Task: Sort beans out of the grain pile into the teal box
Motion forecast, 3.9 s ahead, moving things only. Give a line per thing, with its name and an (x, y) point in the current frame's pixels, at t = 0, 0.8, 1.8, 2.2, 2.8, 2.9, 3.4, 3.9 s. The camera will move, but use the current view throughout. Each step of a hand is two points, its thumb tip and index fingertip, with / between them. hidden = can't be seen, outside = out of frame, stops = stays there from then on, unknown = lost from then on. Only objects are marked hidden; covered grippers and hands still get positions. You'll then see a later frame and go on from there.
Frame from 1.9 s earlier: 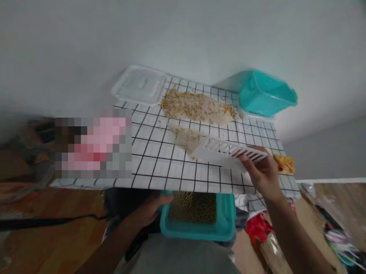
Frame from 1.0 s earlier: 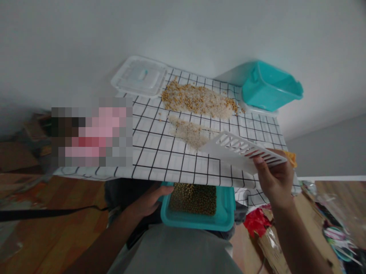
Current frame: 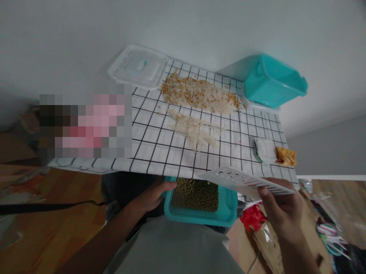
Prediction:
white slotted plastic divider: (243, 183) (224, 138) (240, 130) (232, 120) (232, 121) (229, 120) (228, 123) (223, 121)
teal box with beans: (200, 201) (186, 199) (189, 200) (190, 202) (191, 202) (191, 202) (191, 202) hidden
left hand: (177, 185)/(183, 179) (162, 186)/(170, 181) (165, 184)/(173, 181) stops
right hand: (260, 188)/(261, 182) (238, 142)/(239, 136) (257, 129)/(256, 124) (245, 119)/(246, 115) (247, 121)/(249, 115) (243, 120)/(244, 115) (243, 124)/(245, 119) (238, 121)/(239, 116)

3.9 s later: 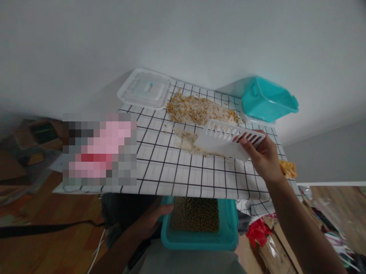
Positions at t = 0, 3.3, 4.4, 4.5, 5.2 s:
white slotted plastic divider: (229, 140) (235, 151) (236, 162) (234, 164) (229, 165)
right hand: (242, 140)/(242, 135) (249, 153)/(250, 148) (251, 167)/(252, 162) (250, 170)/(250, 164) (244, 170)/(244, 164)

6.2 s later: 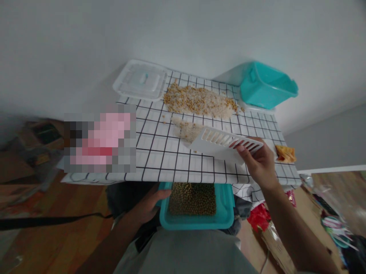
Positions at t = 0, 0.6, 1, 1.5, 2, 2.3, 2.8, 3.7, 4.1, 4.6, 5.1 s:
white slotted plastic divider: (225, 145) (226, 173) (232, 165) (209, 126) (209, 133) (207, 132) (207, 139) (204, 164) (214, 119) (202, 109) (200, 111)
teal box with beans: (197, 205) (195, 204) (191, 205) (180, 206) (180, 206) (180, 205) (180, 206) (170, 206) (173, 205) stops
left hand: (171, 191)/(177, 183) (171, 190)/(179, 184) (166, 192)/(173, 183) (153, 194)/(162, 182) (154, 193)/(162, 182) (154, 192)/(162, 182) (153, 192)/(160, 187) (142, 192)/(151, 182) (145, 191)/(155, 181) stops
right hand: (239, 148)/(240, 142) (240, 178)/(240, 171) (246, 170)/(247, 164) (221, 127)/(223, 123) (222, 135)/(223, 130) (220, 134)/(222, 129) (221, 143)/(223, 137) (220, 167)/(219, 161) (228, 120)/(228, 115) (216, 106)/(214, 100) (214, 106)/(211, 103)

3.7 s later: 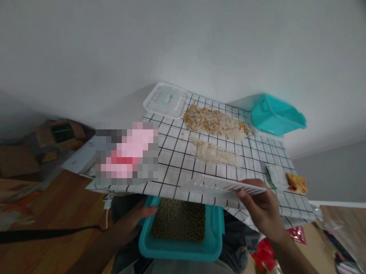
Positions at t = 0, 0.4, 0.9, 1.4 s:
white slotted plastic divider: (222, 186) (232, 143) (220, 131) (218, 133)
right hand: (238, 191)/(238, 185) (246, 145)/(246, 141) (234, 131)/(232, 125) (233, 131)/(229, 127)

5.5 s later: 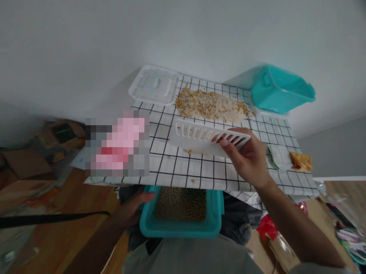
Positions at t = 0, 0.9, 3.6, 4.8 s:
white slotted plastic divider: (208, 138) (212, 187) (208, 149) (215, 168)
left hand: (155, 193)/(164, 187) (158, 194)/(164, 188) (162, 195)/(168, 187) (159, 195)/(164, 193)
right hand: (222, 144)/(222, 137) (228, 195)/(227, 186) (223, 157)/(224, 151) (229, 178)/(229, 170)

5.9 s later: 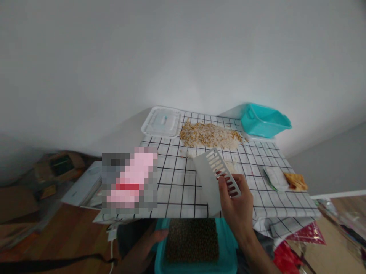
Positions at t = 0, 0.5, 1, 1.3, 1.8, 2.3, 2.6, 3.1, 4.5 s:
white slotted plastic divider: (215, 180) (201, 163) (215, 169) (223, 169) (214, 163) (225, 165) (227, 161) (219, 160) (194, 133)
left hand: (167, 242)/(170, 234) (168, 228)/(172, 230) (162, 251)/(168, 235) (160, 250)/(167, 232) (161, 248)/(166, 232) (166, 245)/(170, 233) (165, 247)/(169, 234) (168, 244)/(171, 233) (167, 223)/(172, 221)
right hand: (220, 180)/(223, 181) (207, 162)/(209, 165) (223, 168)/(225, 170) (231, 168)/(233, 170) (222, 163)/(223, 166) (233, 165)/(234, 167) (236, 159)/(238, 163) (226, 158)/(228, 161) (204, 133)/(205, 133)

